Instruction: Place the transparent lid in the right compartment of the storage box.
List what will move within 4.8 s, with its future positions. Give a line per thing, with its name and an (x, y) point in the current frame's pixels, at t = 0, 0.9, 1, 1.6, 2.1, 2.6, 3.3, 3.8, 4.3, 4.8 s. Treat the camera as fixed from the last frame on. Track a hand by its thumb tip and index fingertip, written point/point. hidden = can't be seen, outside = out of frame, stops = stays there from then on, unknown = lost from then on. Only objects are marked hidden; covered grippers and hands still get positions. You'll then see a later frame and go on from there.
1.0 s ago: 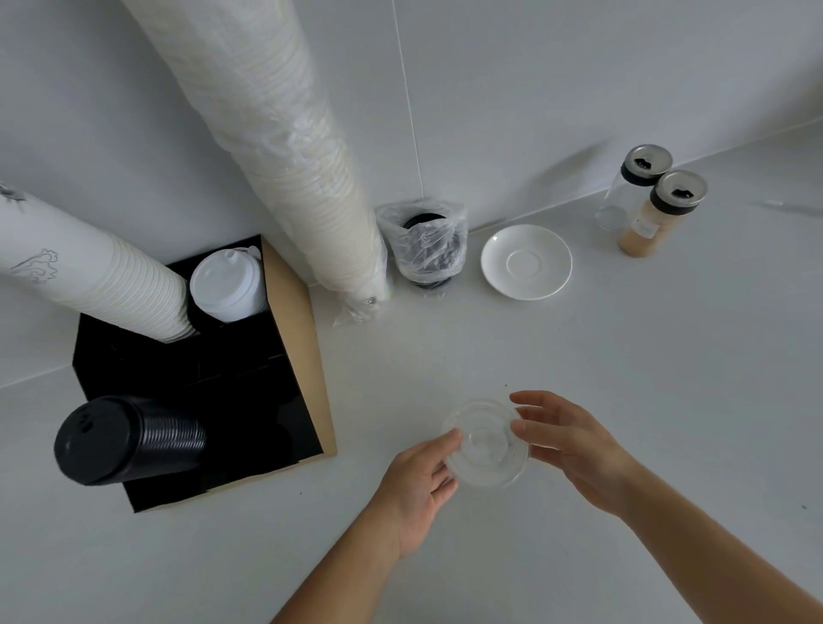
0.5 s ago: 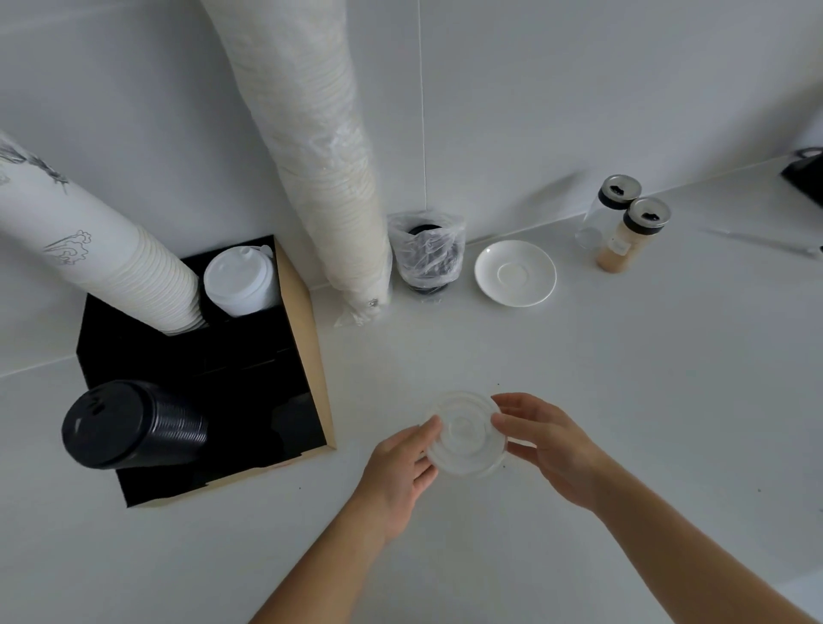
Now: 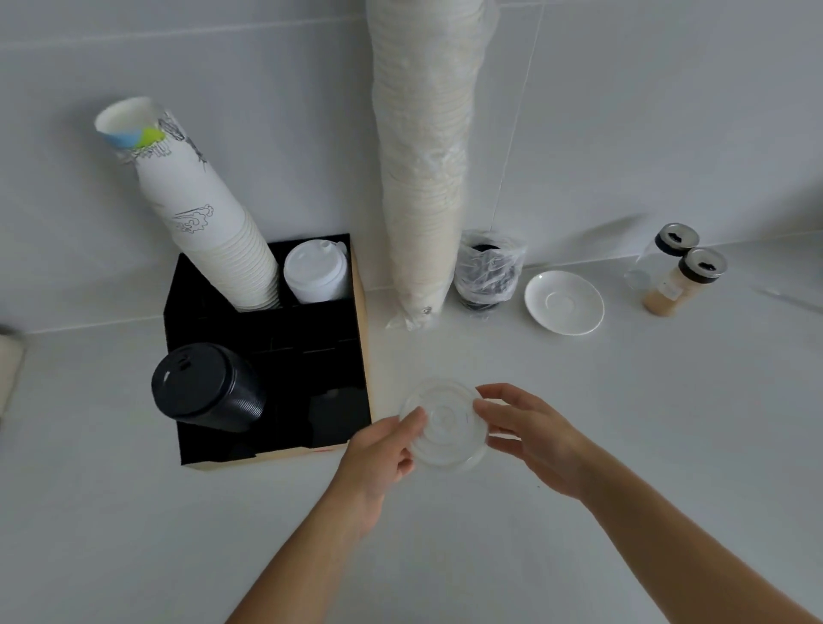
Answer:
stack of transparent plastic lids: (444, 422) (315, 391) (312, 396) (334, 400) (330, 385) (341, 382) (340, 387) (337, 388) (342, 395) (342, 395)
left hand: (424, 409)/(434, 418) (273, 402)/(283, 406) (272, 407)/(279, 412) (297, 407)/(304, 407) (299, 400)/(303, 389) (315, 372)/(314, 379) (315, 383)/(314, 383) (298, 389)/(270, 381) (298, 295)/(312, 292) (297, 280)/(306, 281)
right hand: (473, 406)/(465, 401) (305, 375)/(289, 367) (301, 382)/(287, 376) (314, 383)/(309, 362) (335, 368)/(319, 355) (357, 372)/(354, 351) (344, 384)/(343, 347) (344, 357)/(361, 321) (316, 286)/(321, 250) (319, 283)/(328, 271)

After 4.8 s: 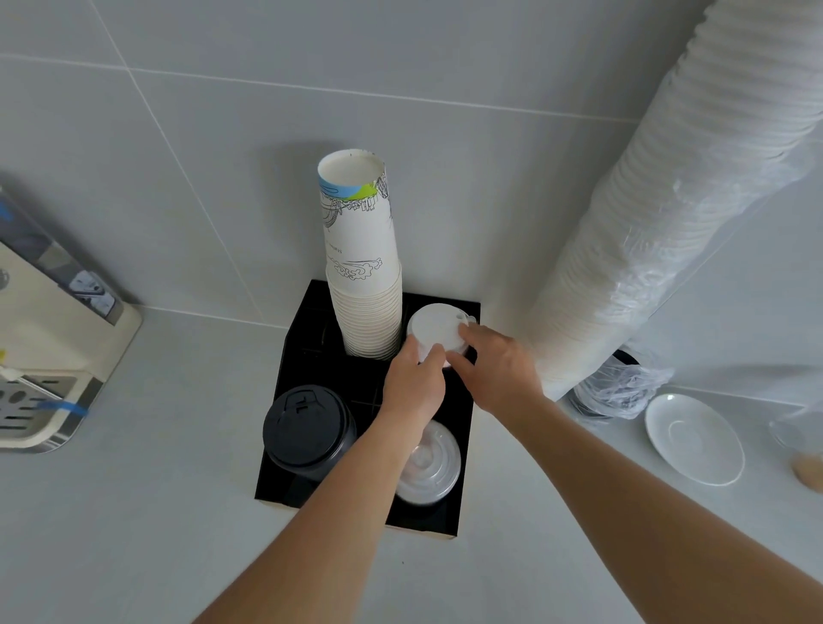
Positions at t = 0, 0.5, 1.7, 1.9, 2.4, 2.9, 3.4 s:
left hand: (438, 347)/(442, 347) (440, 354)/(438, 365) (347, 507)/(346, 486) (286, 491)/(293, 474) (275, 417)/(304, 416) (308, 408)/(328, 412) (303, 406)/(323, 415)
right hand: (452, 352)/(461, 340) (457, 370)/(465, 337) (395, 448)/(403, 398) (329, 443)/(337, 378) (320, 415)/(335, 369) (342, 411)/(318, 392) (344, 416)/(330, 395)

